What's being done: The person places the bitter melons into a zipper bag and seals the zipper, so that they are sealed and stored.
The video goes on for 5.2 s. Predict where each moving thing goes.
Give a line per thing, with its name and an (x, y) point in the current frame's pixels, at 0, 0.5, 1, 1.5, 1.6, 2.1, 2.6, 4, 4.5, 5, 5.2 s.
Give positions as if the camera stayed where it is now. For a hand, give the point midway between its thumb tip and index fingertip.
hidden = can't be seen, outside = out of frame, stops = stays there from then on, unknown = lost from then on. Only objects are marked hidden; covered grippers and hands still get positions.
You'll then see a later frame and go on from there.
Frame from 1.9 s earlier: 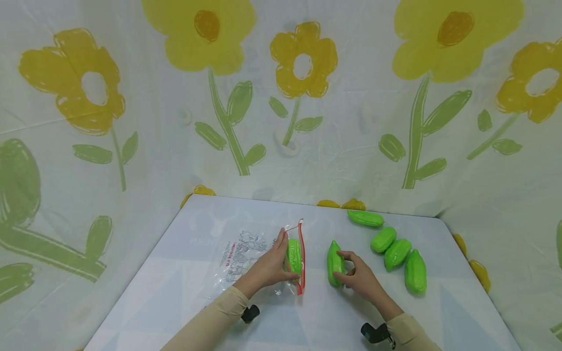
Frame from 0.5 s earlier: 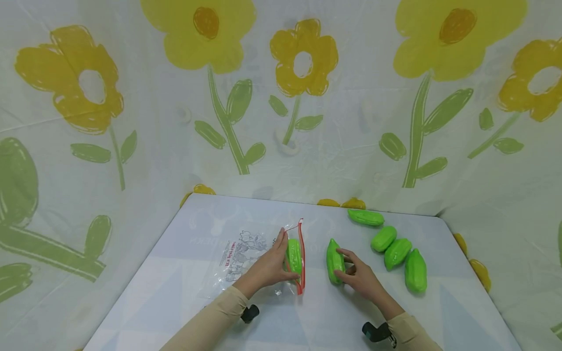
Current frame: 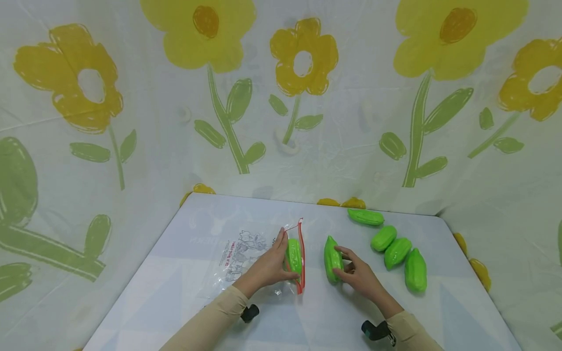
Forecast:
green bitter melon: (294, 255) (294, 255) (294, 255) (294, 254) (293, 254) (291, 255) (290, 256) (288, 258) (281, 251) (274, 244) (273, 244)
green bitter melon: (333, 259) (328, 259) (318, 263) (311, 261) (310, 261) (306, 262) (303, 258) (298, 256) (297, 255) stops
right hand: (332, 259) (328, 260) (318, 263) (310, 262) (309, 262) (303, 264) (302, 257) (296, 256) stops

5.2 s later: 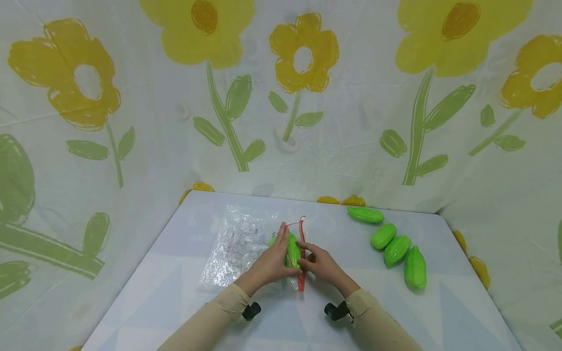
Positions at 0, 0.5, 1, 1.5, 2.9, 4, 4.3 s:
right hand: (294, 253) (298, 253) (306, 254) (320, 257) (382, 257) (419, 261) (418, 264)

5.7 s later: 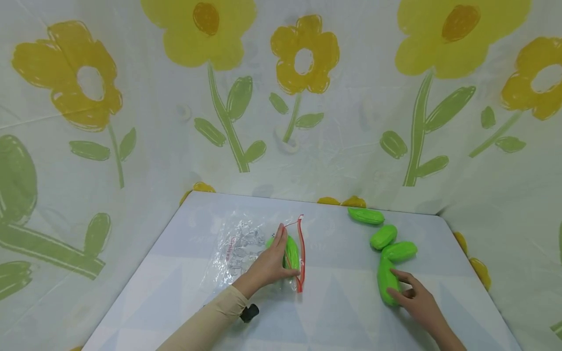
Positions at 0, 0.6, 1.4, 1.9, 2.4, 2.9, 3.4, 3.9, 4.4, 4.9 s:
green bitter melon: (388, 281) (367, 270) (350, 261) (347, 260) (348, 259) (340, 259) (327, 259) (315, 260) (307, 258) (302, 254)
right hand: (388, 279) (366, 270) (349, 261) (347, 260) (348, 260) (341, 259) (327, 262) (315, 263) (306, 259) (300, 257)

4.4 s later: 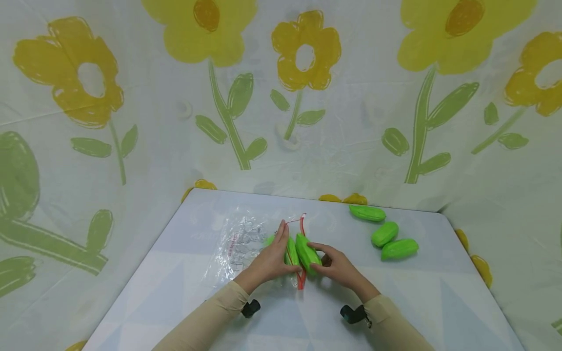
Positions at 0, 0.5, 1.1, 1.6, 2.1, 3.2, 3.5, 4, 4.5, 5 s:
green bitter melon: (292, 251) (289, 253) (288, 253) (274, 241) stops
green bitter melon: (307, 254) (303, 251) (298, 248) stops
right hand: (306, 256) (301, 254) (300, 249) (294, 252) (294, 253) (317, 256) (330, 254) (347, 256) (373, 254) (398, 248)

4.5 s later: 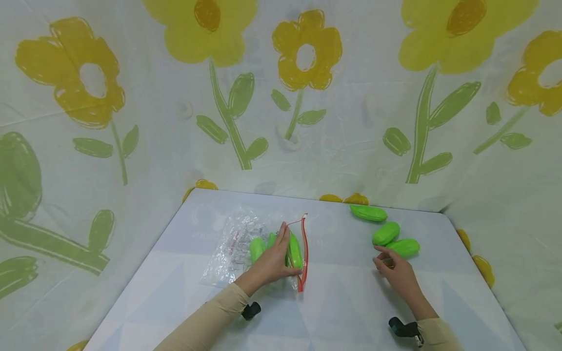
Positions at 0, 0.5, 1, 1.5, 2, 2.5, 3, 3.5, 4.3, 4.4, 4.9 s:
green bitter melon: (403, 249) (401, 249) (400, 250) (400, 250) (392, 257) (368, 264) (352, 263) (341, 258) (337, 255) stops
right hand: (374, 254) (400, 249) (403, 246) (400, 248) (392, 257) (367, 264) (350, 264) (340, 260) (336, 257) stops

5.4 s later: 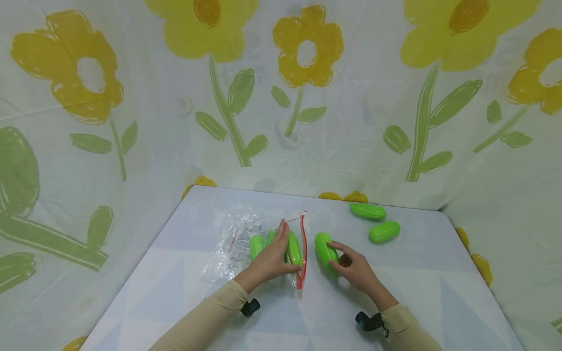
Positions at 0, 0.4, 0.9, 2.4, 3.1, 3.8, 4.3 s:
green bitter melon: (326, 253) (320, 253) (315, 253) (311, 247) (304, 247) (301, 249) (299, 249)
right hand: (326, 255) (321, 256) (315, 255) (310, 253) (304, 252) (301, 251) (300, 249)

